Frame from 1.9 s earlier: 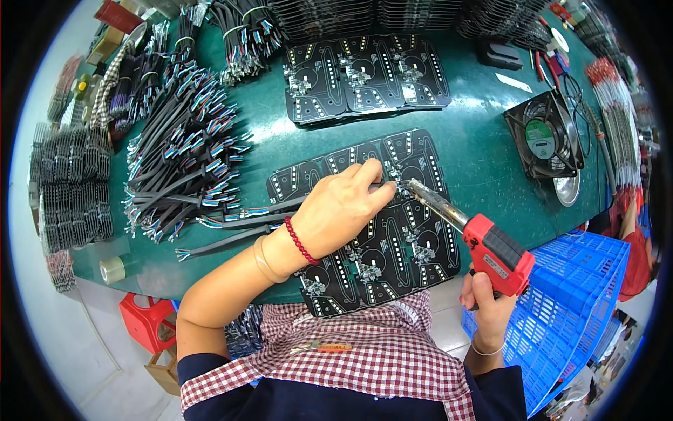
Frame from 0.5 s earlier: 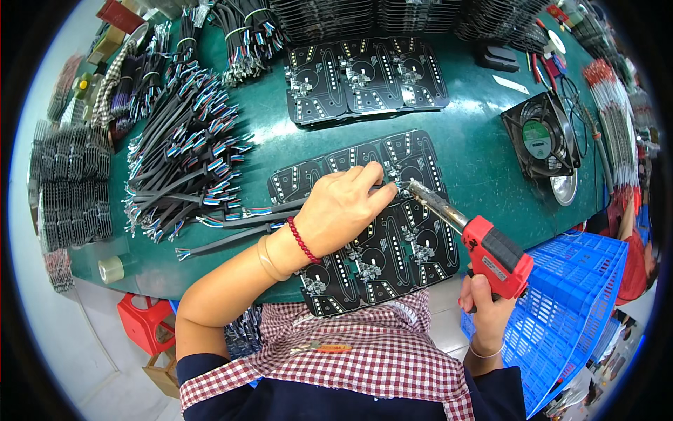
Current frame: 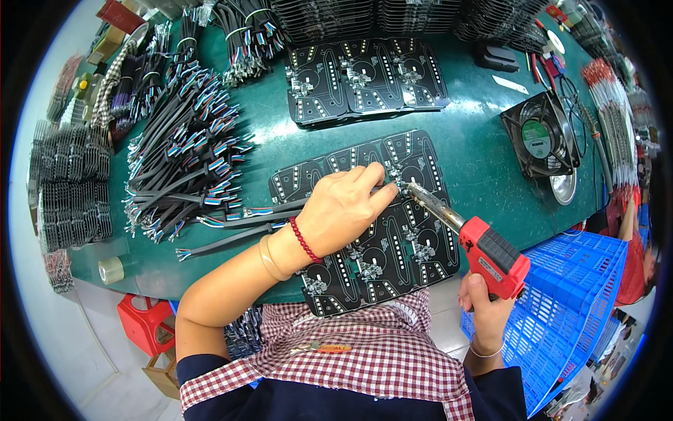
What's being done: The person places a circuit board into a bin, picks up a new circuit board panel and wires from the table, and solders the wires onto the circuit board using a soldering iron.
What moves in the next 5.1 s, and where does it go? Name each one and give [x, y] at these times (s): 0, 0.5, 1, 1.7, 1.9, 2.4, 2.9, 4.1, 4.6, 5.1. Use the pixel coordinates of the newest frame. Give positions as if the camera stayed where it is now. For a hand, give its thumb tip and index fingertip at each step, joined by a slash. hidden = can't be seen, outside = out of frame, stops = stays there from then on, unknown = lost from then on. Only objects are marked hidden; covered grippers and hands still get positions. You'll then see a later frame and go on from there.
red soldering gun: [478, 238] [481, 241] [480, 246] [474, 249] [487, 252] [474, 249] [471, 252] [478, 260] [460, 256] [486, 258]
right hand: [474, 273]/[471, 268] [475, 279]/[474, 267] [474, 284]/[472, 276] [467, 285]/[460, 291] [472, 291]/[471, 275] [462, 287]/[462, 276] [455, 289]/[452, 281] [457, 295]/[455, 289] [446, 290]/[440, 290] [461, 293]/[458, 282]

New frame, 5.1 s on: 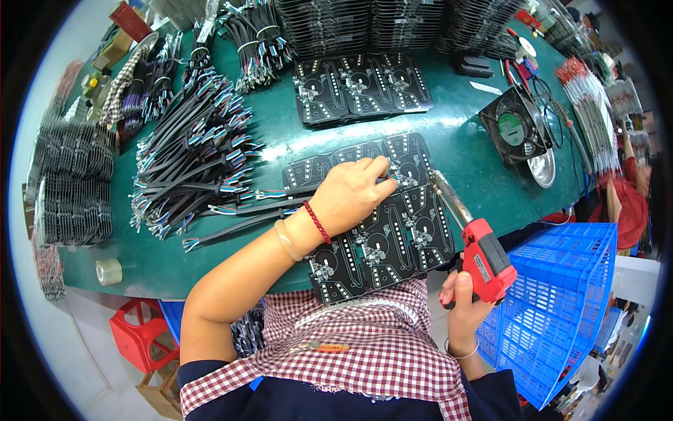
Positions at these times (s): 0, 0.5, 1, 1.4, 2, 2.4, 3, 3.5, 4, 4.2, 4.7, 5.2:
red soldering gun: [478, 239] [490, 232] [514, 219] [522, 223] [452, 278] [417, 286] [425, 288] [417, 288] [418, 290] [427, 290] [419, 292] [420, 296]
black sleeved wire cable: [306, 189] [301, 189] [324, 183] stops
left hand: [380, 191]/[392, 185] [373, 187]/[387, 184] [251, 140]/[257, 120] [104, 132]/[96, 121] [295, 270]/[314, 257] [299, 269]/[314, 258] stops
right hand: [460, 273]/[456, 266] [474, 258]/[470, 241] [498, 245]/[492, 225] [503, 252]/[496, 227] [448, 317]/[441, 288] [410, 321]/[411, 311] [415, 324]/[414, 301] [406, 323]/[407, 318] [403, 324]/[406, 319] [413, 325]/[411, 321] [407, 324]/[405, 319] [405, 328]/[409, 317]

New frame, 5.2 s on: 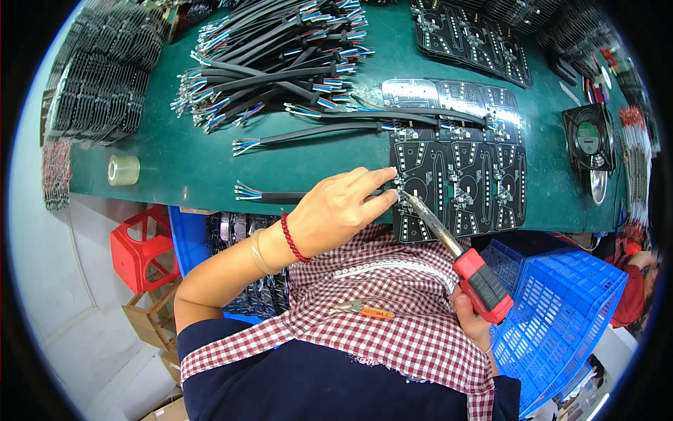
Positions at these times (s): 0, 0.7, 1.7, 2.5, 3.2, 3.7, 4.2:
red soldering gun: [472, 268] [474, 267] [486, 263] [483, 260] [484, 258] [492, 251] [493, 250]
right hand: [449, 299]/[454, 289] [453, 298]/[456, 288] [466, 302]/[461, 295] [464, 296]/[464, 285] [470, 295]/[471, 282] [485, 289]/[485, 266] [487, 285]/[483, 270]

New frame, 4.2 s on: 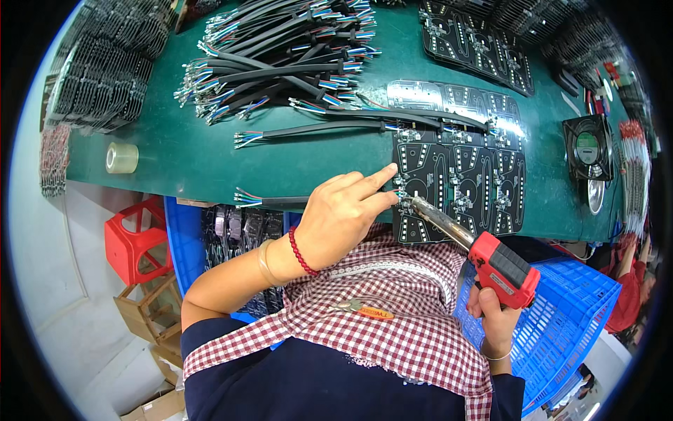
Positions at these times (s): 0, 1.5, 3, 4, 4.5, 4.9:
red soldering gun: [489, 254] [544, 251] [509, 258] [520, 257] [508, 258] [507, 258]
black sleeved wire cable: hidden [282, 59] [349, 180] stops
right hand: [482, 288]/[479, 274] [535, 284]/[524, 262] [504, 291]/[496, 272] [508, 292]/[507, 271] [502, 291]/[500, 271] [500, 291]/[498, 272]

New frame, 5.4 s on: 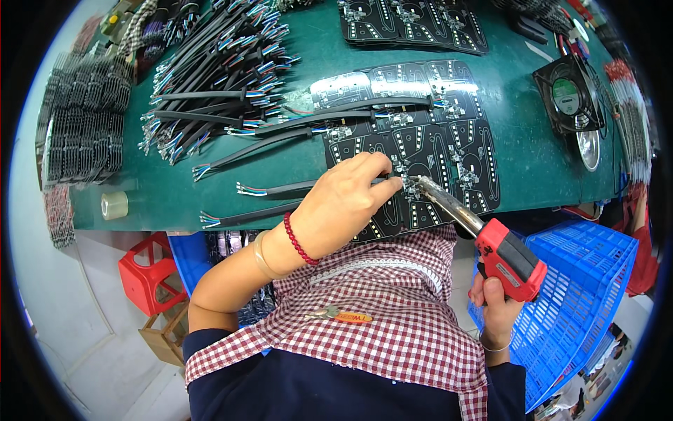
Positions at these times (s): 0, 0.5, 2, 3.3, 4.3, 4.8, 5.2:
black sleeved wire cable: [299, 186] [300, 187] [302, 197] stops
right hand: [486, 280]/[485, 261] [484, 276]/[481, 259] [483, 276]/[480, 261] [491, 273]/[491, 260] [498, 272]/[492, 255] [482, 276]/[476, 268] [492, 278]/[488, 254]

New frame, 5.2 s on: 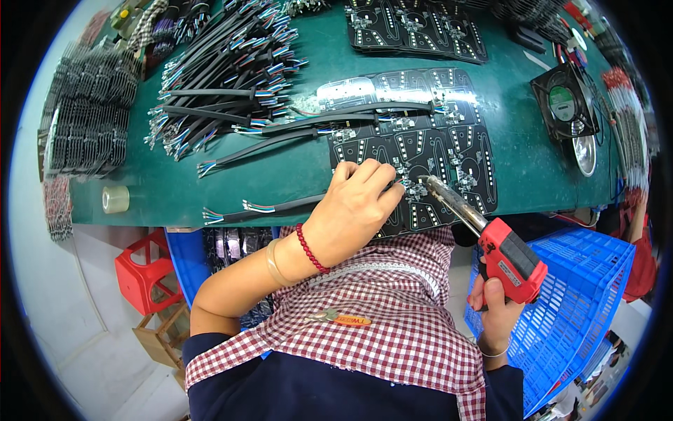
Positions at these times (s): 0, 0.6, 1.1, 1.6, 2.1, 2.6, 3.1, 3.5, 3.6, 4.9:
red soldering gun: [498, 240] [487, 240] [487, 242] [515, 238] [537, 230] [551, 233] [555, 233] [526, 241] [523, 241] [511, 243]
black sleeved wire cable: [309, 199] [309, 201] [308, 202] [331, 195] stops
black sleeved wire cable: hidden hidden hidden hidden hidden [191, 144] [266, 164] [344, 187] stops
left hand: [382, 204]/[395, 191] [379, 205]/[399, 187] [378, 205]/[399, 188] [377, 196]/[391, 179] [159, 83]/[166, 80] [232, 167]/[240, 152] [311, 118]/[339, 96] [423, 192]/[446, 172] [419, 192]/[442, 172] [413, 194]/[440, 177]
right hand: [491, 279]/[486, 256] [477, 279]/[478, 261] [480, 280]/[479, 264] [504, 274]/[497, 255] [529, 265]/[519, 243] [542, 266]/[531, 246] [546, 266]/[534, 246] [521, 275]/[511, 256] [519, 275]/[509, 255] [506, 274]/[499, 257]

